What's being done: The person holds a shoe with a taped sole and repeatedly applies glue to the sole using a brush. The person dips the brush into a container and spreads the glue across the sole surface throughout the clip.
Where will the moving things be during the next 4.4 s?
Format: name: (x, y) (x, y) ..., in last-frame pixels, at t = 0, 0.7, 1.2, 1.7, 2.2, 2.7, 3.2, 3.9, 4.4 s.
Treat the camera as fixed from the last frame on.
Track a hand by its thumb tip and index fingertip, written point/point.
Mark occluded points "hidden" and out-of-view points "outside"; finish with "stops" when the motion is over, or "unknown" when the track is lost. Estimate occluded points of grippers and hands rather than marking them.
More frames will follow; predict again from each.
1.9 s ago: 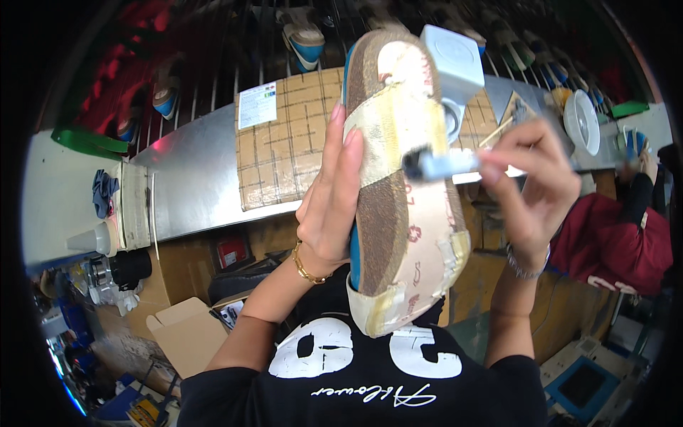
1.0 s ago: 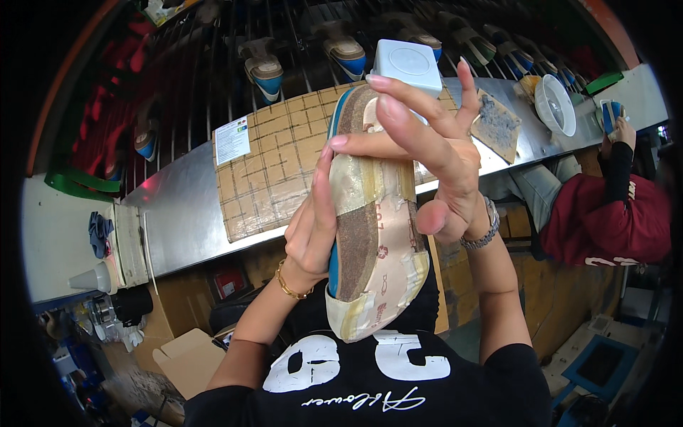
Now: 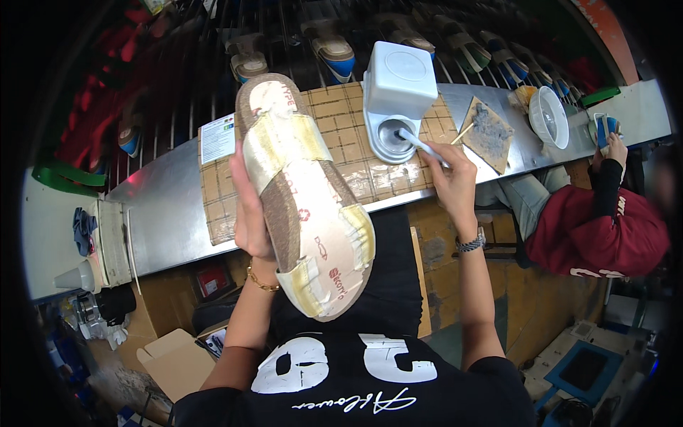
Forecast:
cork-soled sandal with taped straps on blue last: (302, 197) (288, 204) (318, 191) (339, 203) (339, 206) (326, 218) (329, 215) (324, 196) (323, 205)
glue brush with pale blue handle: (422, 146) (416, 143) (423, 174) (393, 163) (404, 203) (399, 255) (396, 256) (381, 222) (382, 261)
left hand: (299, 178)/(222, 153) (273, 187)/(215, 161) (329, 165)/(234, 134) (345, 191)/(259, 136) (301, 195)/(251, 123) (329, 195)/(230, 144) (332, 168)/(231, 137) (325, 161)/(229, 125) (327, 168)/(225, 121)
right hand: (430, 155)/(430, 139) (426, 147)/(428, 139) (442, 180)/(447, 159) (418, 175)/(418, 152) (429, 204)/(426, 182) (411, 256)/(417, 241) (413, 234)/(410, 204) (403, 227)/(399, 209) (399, 266)/(400, 242)

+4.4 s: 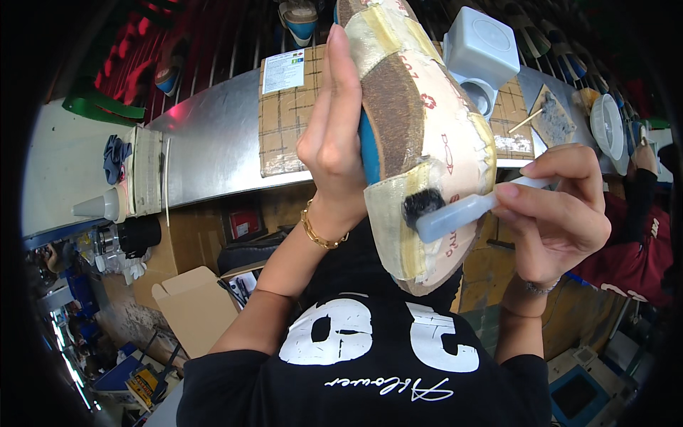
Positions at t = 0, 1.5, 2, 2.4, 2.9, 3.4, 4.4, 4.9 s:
cork-soled sandal with taped straps on blue last: (418, 139) (394, 132) (388, 151) (383, 161) (371, 165) (330, 125) (445, 149) (451, 154)
glue brush with pale blue handle: (475, 206) (441, 255) (456, 238) (475, 226) (465, 211) (492, 112) (486, 107) (502, 136)
left hand: (421, 106)/(330, 27) (387, 100)/(328, 35) (395, 119)/(356, 52) (401, 127)/(364, 58) (401, 119)/(370, 65) (233, 91)/(361, 59) (393, 122)/(444, 128) (398, 131)/(449, 130)
right hand: (486, 217)/(500, 188) (454, 250)/(457, 238) (460, 231)/(472, 208) (478, 220)/(487, 197) (466, 213)/(472, 190) (504, 118)/(508, 113) (501, 121)/(511, 99) (518, 145)/(529, 121)

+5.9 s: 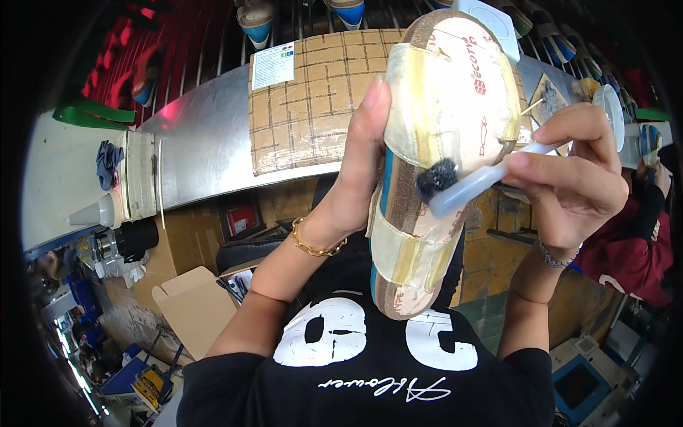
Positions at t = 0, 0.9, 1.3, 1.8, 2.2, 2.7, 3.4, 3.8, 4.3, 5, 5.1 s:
cork-soled sandal with taped straps on blue last: (440, 160) (414, 147) (412, 150) (397, 147) (375, 140) (295, 110) (329, 111) (363, 131) (381, 142) (344, 133) (334, 136)
glue brush with pale blue handle: (482, 179) (466, 104) (463, 158) (463, 184) (458, 228) (466, 196) (453, 253) (444, 253) (438, 231) (397, 38) (378, 68)
left hand: (363, 59)/(450, 73) (303, 59)/(417, 52) (263, 77)/(417, 42) (242, 80)/(389, 25) (226, 79)/(339, 26) (168, 149)/(202, 53) (202, 74)/(303, 22) (257, 41)/(367, 16) (274, 30)/(391, 21) (255, 85)/(342, 65) (247, 85)/(326, 64)
right hand: (512, 175)/(515, 152) (496, 122)/(505, 98) (486, 156)/(487, 132) (484, 189)/(483, 160) (485, 235)/(480, 200) (477, 212)/(486, 192) (469, 240)/(474, 228) (461, 240)/(462, 231) (453, 233)/(455, 213) (434, 42)/(432, 27) (426, 68)/(421, 53)

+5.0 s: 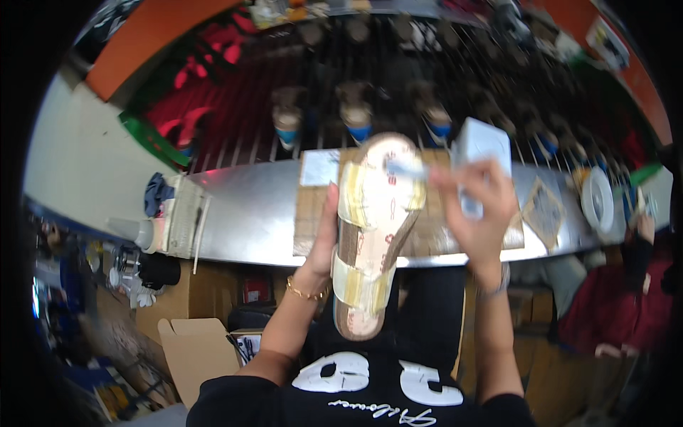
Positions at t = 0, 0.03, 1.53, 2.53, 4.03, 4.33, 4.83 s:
glue brush with pale blue handle: (418, 171) (403, 192) (517, 228) (486, 217) (485, 258) (493, 213) (475, 234)
cork-soled sandal with taped straps on blue last: (286, 115) (286, 115) (279, 93) (346, 228) (439, 264) (436, 258) (427, 249)
left hand: (317, 186)/(378, 182) (309, 183)/(366, 178) (247, 92)/(270, 86) (384, 243)/(318, 172) (416, 277)/(404, 221) (421, 262)/(385, 202) (410, 253)/(384, 196)
right hand: (443, 174)/(442, 164) (436, 193)/(433, 184) (514, 238)/(514, 225) (495, 220)/(489, 220) (506, 263)/(507, 243) (500, 237)/(505, 218) (496, 250)/(503, 232)

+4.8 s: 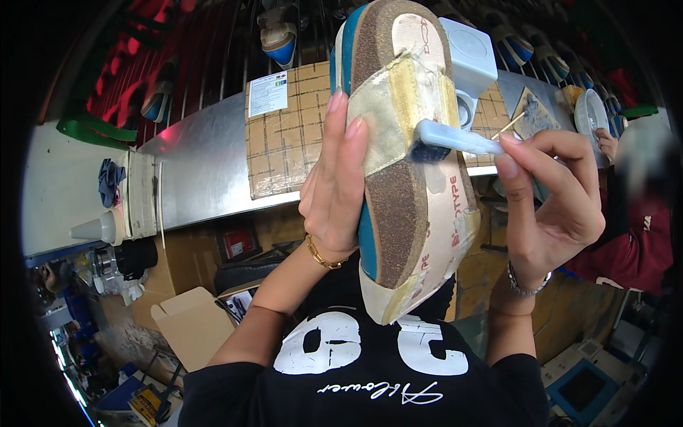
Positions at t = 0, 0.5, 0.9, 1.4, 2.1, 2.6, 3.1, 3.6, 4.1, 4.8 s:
glue brush with pale blue handle: (470, 142) (472, 198) (445, 248) (435, 207) (430, 233) (430, 240) (402, 275) (425, 248) (425, 221) (468, 122)
cork-soled sandal with taped straps on blue last: (406, 165) (401, 163) (392, 167) (367, 148) (379, 157) (384, 155) (371, 158) (356, 174) (346, 176) (323, 150)
left hand: (382, 174)/(333, 101) (415, 169)/(343, 89) (397, 146)/(324, 93) (377, 117)/(295, 79) (389, 125)/(304, 68) (369, 125)/(311, 71) (365, 129)/(323, 77) (332, 122)/(352, 88) (334, 128)/(351, 93) (254, 104)/(357, 83)
right hand: (500, 163)/(509, 139) (484, 203)/(493, 175) (463, 245)/(469, 230) (455, 208)/(458, 185) (445, 233)/(445, 212) (449, 245)/(450, 216) (433, 262)/(416, 261) (437, 238)/(435, 225) (439, 228)/(441, 212) (486, 126)/(487, 123)

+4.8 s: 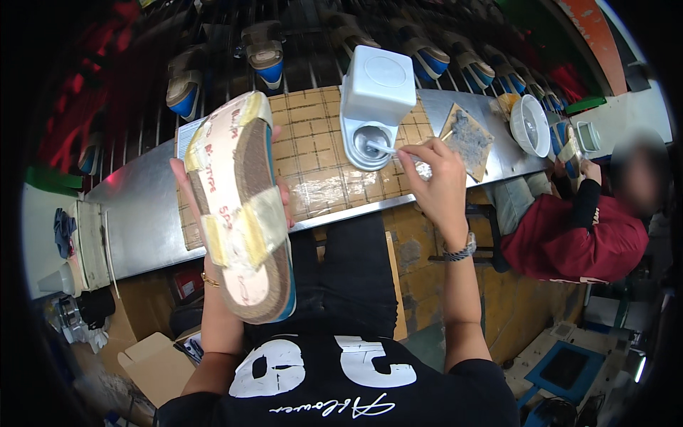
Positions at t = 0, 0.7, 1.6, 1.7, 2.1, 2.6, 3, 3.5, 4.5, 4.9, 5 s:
glue brush with pale blue handle: (388, 151) (363, 185) (388, 214) (383, 226) (376, 245) (357, 209) (345, 188) (351, 249) (341, 248) (329, 269) (332, 283)
cork-soled sandal with taped straps on blue last: (240, 203) (334, 211) (341, 222) (339, 222) (334, 223) (302, 220) (309, 228) (295, 229) (233, 197) (224, 192) (223, 193)
left hand: (174, 163)/(268, 130) (260, 185)/(339, 161) (264, 240)/(355, 184) (257, 231)/(352, 181) (233, 189)/(341, 165) (201, 151)/(311, 123) (195, 163)/(309, 128) (171, 161)/(302, 122) (124, 176)/(206, 106) (115, 183)/(193, 110) (116, 181)/(198, 108)
right hand: (407, 152)/(409, 149) (393, 188)/(396, 165) (405, 215)/(411, 192) (402, 223)/(406, 200) (399, 241)/(398, 222) (377, 204)/(375, 184) (379, 190)/(373, 171) (374, 245)/(364, 223) (361, 237)/(356, 217) (352, 268)/(340, 254) (354, 268)/(339, 254)

